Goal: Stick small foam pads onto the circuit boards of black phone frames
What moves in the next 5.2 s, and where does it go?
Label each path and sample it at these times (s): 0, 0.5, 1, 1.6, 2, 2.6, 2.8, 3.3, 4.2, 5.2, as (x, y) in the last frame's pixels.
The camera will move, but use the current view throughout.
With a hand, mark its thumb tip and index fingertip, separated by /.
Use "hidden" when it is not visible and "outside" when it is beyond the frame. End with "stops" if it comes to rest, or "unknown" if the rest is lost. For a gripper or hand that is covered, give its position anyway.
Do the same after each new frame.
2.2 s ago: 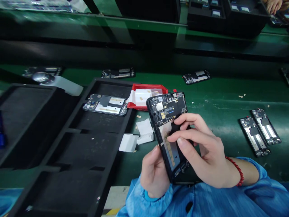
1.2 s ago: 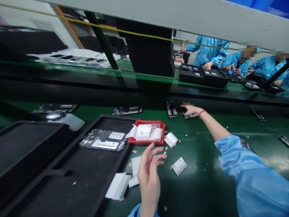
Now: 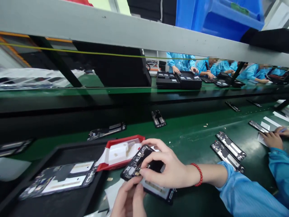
black phone frame with circuit board: (149, 174) (149, 176) (137, 181) outside (118, 212) (122, 209) (123, 207) (126, 203) (125, 206) (129, 203)
right hand: (138, 177)/(140, 174) (136, 182)/(136, 183) (135, 182)/(140, 183) (127, 147)/(129, 149) (134, 194)/(132, 198) (136, 189)/(133, 200) (136, 187)/(132, 197) (136, 189)/(132, 198) (136, 190)/(127, 197) (135, 192)/(128, 198)

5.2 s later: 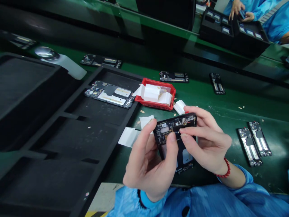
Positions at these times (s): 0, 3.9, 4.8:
black phone frame with circuit board: (178, 142) (238, 87) (238, 87)
black phone frame with circuit board: (174, 77) (174, 131) (177, 146)
left hand: (170, 131)/(154, 117) (157, 121)/(136, 111) (166, 129)/(150, 118)
right hand: (181, 135)/(178, 138) (163, 77)/(162, 80) (178, 137)/(180, 138)

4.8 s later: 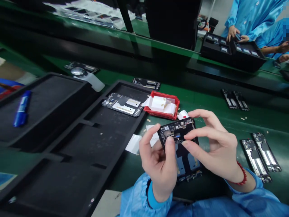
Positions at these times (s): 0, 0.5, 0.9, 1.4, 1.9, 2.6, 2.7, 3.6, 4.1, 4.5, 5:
black phone frame with circuit board: hidden (178, 148) (179, 144) (185, 139) (190, 136) (192, 135) (195, 135) (191, 151) (186, 153) (189, 151) (207, 142)
small white sheet of foam pads: hidden hidden hidden hidden hidden hidden hidden (193, 150) (191, 143) (189, 142) (186, 139)
left hand: (172, 136)/(159, 126) (171, 142)/(158, 131) (172, 141)/(159, 130) (172, 139)/(162, 130) (180, 134)/(168, 124) (175, 133)/(170, 116) (180, 133)/(171, 113) (186, 145)/(187, 143) (186, 140)/(185, 140) (178, 140)/(167, 123) unknown
right hand: (182, 143)/(184, 143) (182, 139)/(184, 145) (183, 140)/(185, 142) (184, 138)/(185, 143) (187, 137)/(187, 142) (185, 129)/(188, 129) (184, 126)/(186, 125) (195, 143)/(195, 140) (201, 146)/(200, 148) (190, 158)/(194, 157) (196, 145)/(206, 151)

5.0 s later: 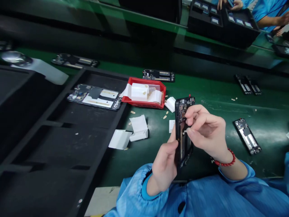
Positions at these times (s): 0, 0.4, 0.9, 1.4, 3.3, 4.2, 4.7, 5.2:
black phone frame with circuit board: (184, 133) (185, 137) (185, 136) (183, 133) (238, 73) stops
black phone frame with circuit board: (158, 75) (158, 75) (158, 75) (158, 75) (177, 78) (172, 122) (169, 123) (161, 126)
right hand: (180, 134)/(190, 140) (177, 144)/(192, 147) (176, 147)/(192, 149) (181, 134)/(185, 136) (184, 71)/(184, 64) (161, 111)/(162, 113) (161, 115)/(160, 114) (160, 116)/(160, 120)

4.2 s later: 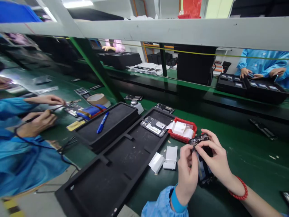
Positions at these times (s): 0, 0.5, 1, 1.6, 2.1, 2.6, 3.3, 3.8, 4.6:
black phone frame with circuit board: (203, 158) (202, 158) (197, 158) (199, 174) (200, 168) (199, 164) (200, 163) (200, 163) (171, 170)
left hand: (193, 152)/(194, 146) (193, 153)/(200, 155) (189, 151)/(194, 154) (190, 149)/(184, 141) (192, 157)/(185, 144) (191, 158)/(184, 145) (195, 153)/(189, 143) (196, 155)/(190, 143) (172, 159)/(174, 154)
right hand: (197, 146)/(197, 148) (196, 150)/(195, 148) (197, 150)/(197, 153) (204, 130)/(200, 129) (199, 159)/(201, 161) (199, 157)/(201, 161) (205, 159)/(201, 157) (204, 158)/(203, 156) (203, 166)/(197, 158)

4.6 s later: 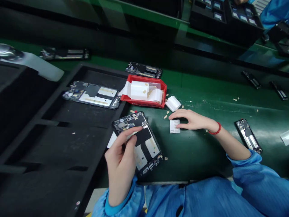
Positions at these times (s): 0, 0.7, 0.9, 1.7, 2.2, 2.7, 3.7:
black phone frame with circuit board: (138, 143) (169, 137) (170, 137) (171, 142) (178, 152) (187, 144) (187, 146)
small white sheet of foam pads: (175, 126) (184, 137) (185, 138) (186, 132) stops
left hand: (134, 134)/(137, 126) (177, 131)/(179, 130) (178, 133)/(181, 131) (174, 128)/(178, 120) (176, 139)/(174, 114) (174, 129)/(184, 118) (190, 143)/(186, 113)
right hand: (177, 126)/(170, 121) (181, 133)/(179, 131) (182, 131)/(182, 134) (190, 128)/(188, 131) (176, 121)/(176, 122) (177, 131)/(181, 138) (191, 146)/(204, 156)

